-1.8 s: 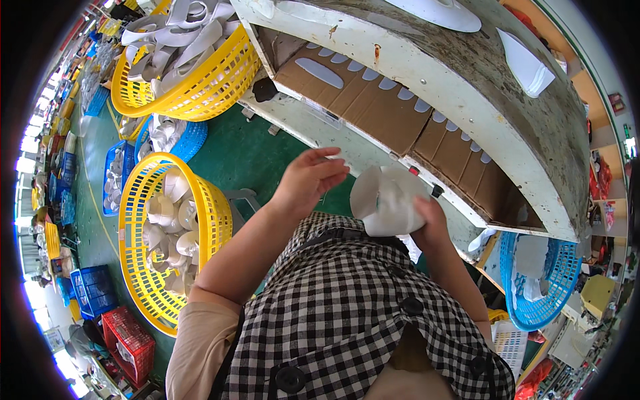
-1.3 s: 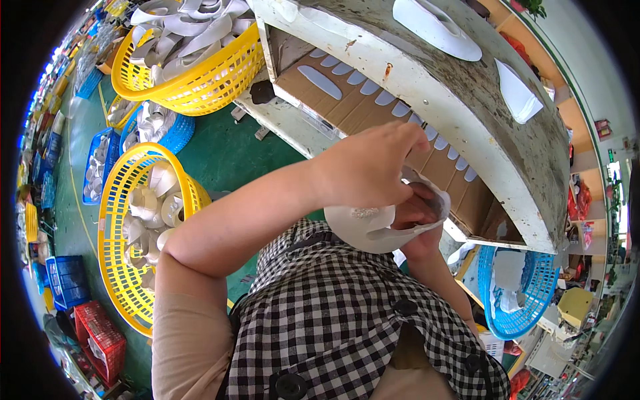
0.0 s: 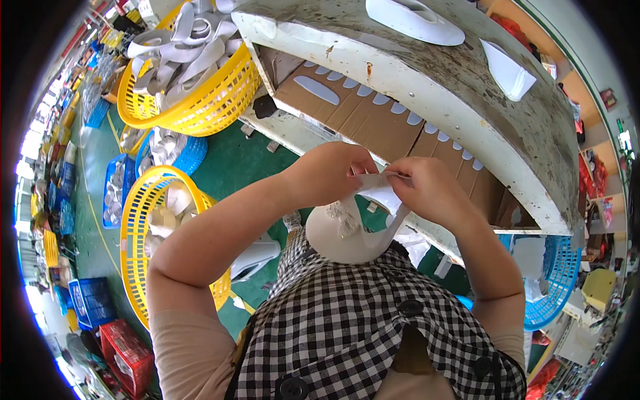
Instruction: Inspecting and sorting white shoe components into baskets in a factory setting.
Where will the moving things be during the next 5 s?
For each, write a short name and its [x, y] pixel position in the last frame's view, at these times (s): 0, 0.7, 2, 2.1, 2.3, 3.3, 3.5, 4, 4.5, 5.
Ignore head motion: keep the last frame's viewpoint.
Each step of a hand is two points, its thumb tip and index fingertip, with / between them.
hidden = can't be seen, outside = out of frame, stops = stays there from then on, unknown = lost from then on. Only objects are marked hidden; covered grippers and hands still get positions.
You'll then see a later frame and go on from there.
white shoe upper: [352, 225] [339, 179] [364, 157] [371, 152] [376, 155] [366, 199] [373, 204] [376, 207] [331, 198] [223, 201]
left hand: [357, 184]/[365, 176] [372, 166]/[372, 161] [370, 155]/[370, 152] [366, 155]/[368, 151] [364, 165]/[370, 161] [351, 195]/[345, 175] [341, 180]/[330, 159] [340, 185]/[337, 177] [325, 199]/[319, 184] [213, 223]/[208, 216]
right hand: [393, 181]/[389, 172] [392, 163]/[392, 163] [395, 171]/[397, 166] [409, 161]/[405, 156] [401, 164]/[386, 167] [374, 221]/[374, 211] [395, 207]/[386, 198] [415, 191]/[397, 184] [352, 199]/[342, 197] [281, 203]/[278, 200]

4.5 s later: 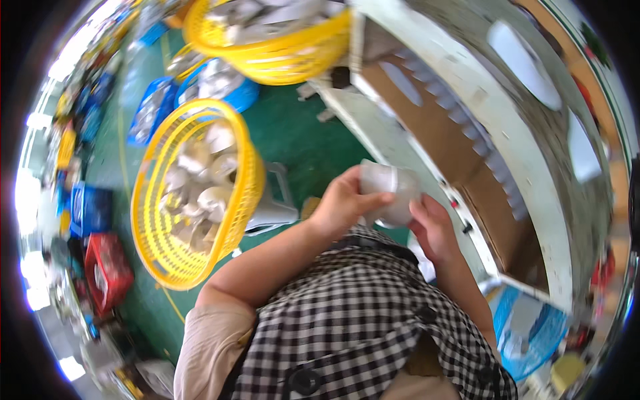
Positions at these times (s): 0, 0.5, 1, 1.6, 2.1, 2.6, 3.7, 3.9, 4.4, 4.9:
white shoe upper: [390, 193] [278, 154] [181, 235] [179, 183] hidden hidden hidden hidden hidden hidden
white shoe upper: hidden hidden hidden hidden [282, 4] outside [181, 49] [166, 53] [190, 45] [232, 66]
white shoe upper: hidden hidden hidden hidden hidden hidden [295, 18] [308, 19] [312, 54] [461, 4]
left hand: [394, 195]/[390, 177] [266, 175]/[261, 165] [181, 230]/[180, 226] [224, 254]/[219, 256] [270, 25]/[270, 28] outside [179, 60]/[181, 55] [168, 48]/[170, 40] [263, 32]/[257, 33] [256, 70]/[255, 58]
right hand: [415, 204]/[404, 197] [344, 180]/[339, 175] [313, 175]/[309, 179] [293, 180]/[290, 183] [331, 178]/[326, 178] [375, 202]/[367, 199] [316, 24]/[311, 12] [326, 35]/[318, 18] [322, 79]/[310, 54] [449, 22]/outside

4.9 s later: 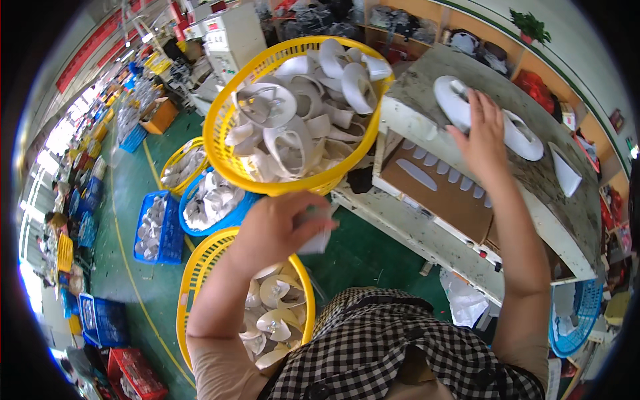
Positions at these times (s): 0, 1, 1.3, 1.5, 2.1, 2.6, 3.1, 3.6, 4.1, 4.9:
white shoe upper: [315, 230] [441, 258] [443, 267] [459, 290] [472, 296] [480, 297] [482, 296] [479, 290] [495, 280] [493, 279]
left hand: [328, 224]/[316, 209] [416, 260]/[426, 263] [434, 256]/[438, 256] [455, 285]/[452, 285] [468, 292]/[466, 270] [486, 289]/[486, 291] [494, 279]/[490, 286] [479, 290]/[473, 285] [493, 281]/[495, 273] [493, 276]/[492, 274]
right hand: [453, 127]/[464, 96] [432, 274]/[436, 257] [459, 287]/[457, 274] [504, 254]/[504, 250] [524, 231]/[530, 225] [527, 241]/[533, 234] [502, 277]/[499, 274] [512, 272]/[506, 265] [501, 282]/[507, 269] [497, 278]/[504, 265]

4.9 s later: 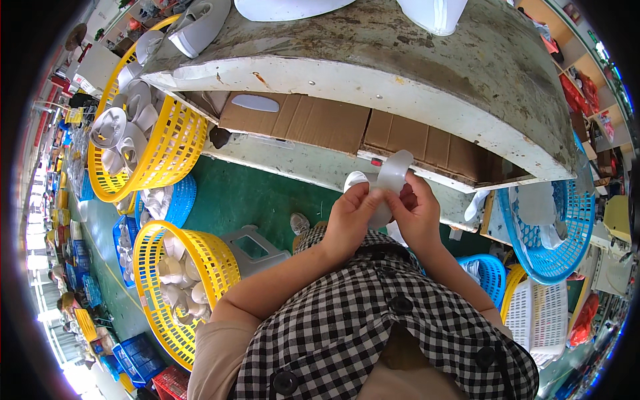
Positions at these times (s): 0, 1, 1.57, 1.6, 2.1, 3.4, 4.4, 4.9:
white shoe upper: [366, 200] [348, 224] [343, 231] [342, 231] [309, 198] [331, 195] [332, 194] [349, 176]
flat white heel stiffener strip: [389, 182] [378, 235] hidden hidden hidden hidden hidden hidden
left hand: [376, 194]/[382, 189] [362, 249]/[358, 247] [353, 253]/[355, 244] [349, 252]/[354, 241] [306, 207]/[322, 195] [335, 197]/[344, 193] [333, 215]/[332, 198] [316, 196]/[322, 191]
right hand: [386, 195]/[397, 173] [390, 225]/[389, 212] [354, 224]/[354, 199] [351, 223]/[351, 201] [333, 218]/[347, 203] [349, 165]/[352, 183] [352, 177]/[355, 172] [341, 209]/[335, 196]

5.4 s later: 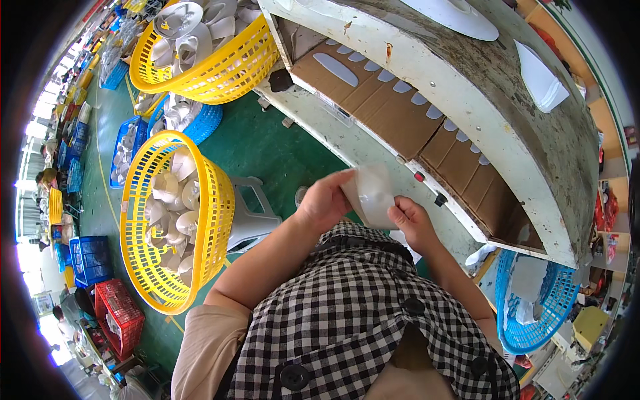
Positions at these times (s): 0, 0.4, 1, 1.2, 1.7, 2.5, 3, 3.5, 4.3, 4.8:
white shoe upper: [371, 196] [370, 199] [207, 178] [160, 190] [171, 177] hidden hidden hidden hidden hidden
white shoe upper: [192, 48] [192, 48] [192, 48] [192, 48] [192, 48] [177, 54] [171, 55] [195, 77] [207, 70] outside
white shoe upper with sparkly bow: [178, 20] [178, 20] [178, 20] [178, 20] [178, 20] [158, 26] [165, 31] [173, 49] [169, 41] [134, 39]
left hand: [348, 171]/[364, 173] [355, 189]/[366, 185] [227, 187]/[224, 179] [190, 196]/[190, 195] [174, 91]/[172, 92] [139, 38]/[136, 38] [160, 32]/[148, 30] [177, 69]/[177, 65] [158, 36]/[160, 37] [116, 35]/[124, 34]
right hand: [386, 210]/[383, 207] [399, 192]/[383, 194] [334, 190]/[334, 173] [318, 195]/[315, 184] [283, 122]/[283, 116] [189, 71]/[200, 62] [191, 59]/[198, 55] [218, 95]/[223, 87] [234, 96]/[240, 87] outside

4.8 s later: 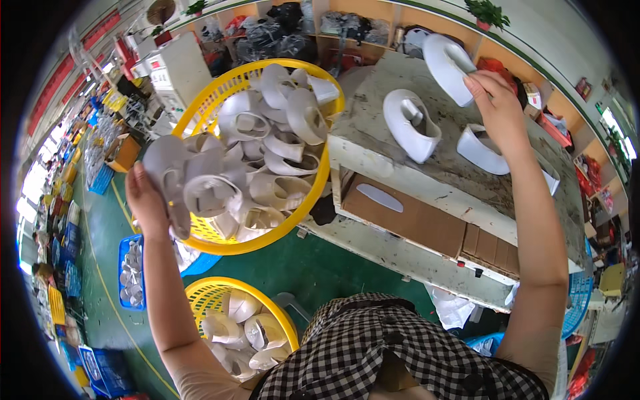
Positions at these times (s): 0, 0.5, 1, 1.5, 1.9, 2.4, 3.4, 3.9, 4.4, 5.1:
white shoe upper: [449, 68] [464, 100] stops
white shoe upper with sparkly bow: [168, 178] [209, 183] [196, 194] [176, 188] [278, 180] hidden hidden [312, 342] [260, 320] [356, 264]
white shoe upper: [215, 190] [254, 203] [236, 210] [232, 185] [298, 134] [299, 152] [571, 215] stops
white shoe upper: hidden hidden hidden hidden hidden hidden [521, 293] [458, 309] [415, 73] [420, 91]
white shoe upper: hidden hidden hidden hidden [157, 219] [259, 236] [413, 293] [323, 285] [221, 269] [324, 228]
left hand: [137, 165]/[145, 163] [177, 171]/[187, 178] [167, 185]/[180, 186] [130, 189]/[143, 188] [150, 213]/[142, 212] [307, 250]/[295, 230] [394, 330]/[411, 293] [280, 313]/[282, 274] [208, 316]/[206, 294] [343, 267]/[349, 245]
right hand: [472, 87]/[472, 80] [287, 199]/[279, 151] [254, 208]/[249, 170] [254, 192]/[262, 179] [296, 163]/[313, 162] [283, 234]/[297, 223] [516, 282]/[518, 252] [486, 305]/[484, 292] [429, 78]/[429, 70] [376, 259]/[351, 222]

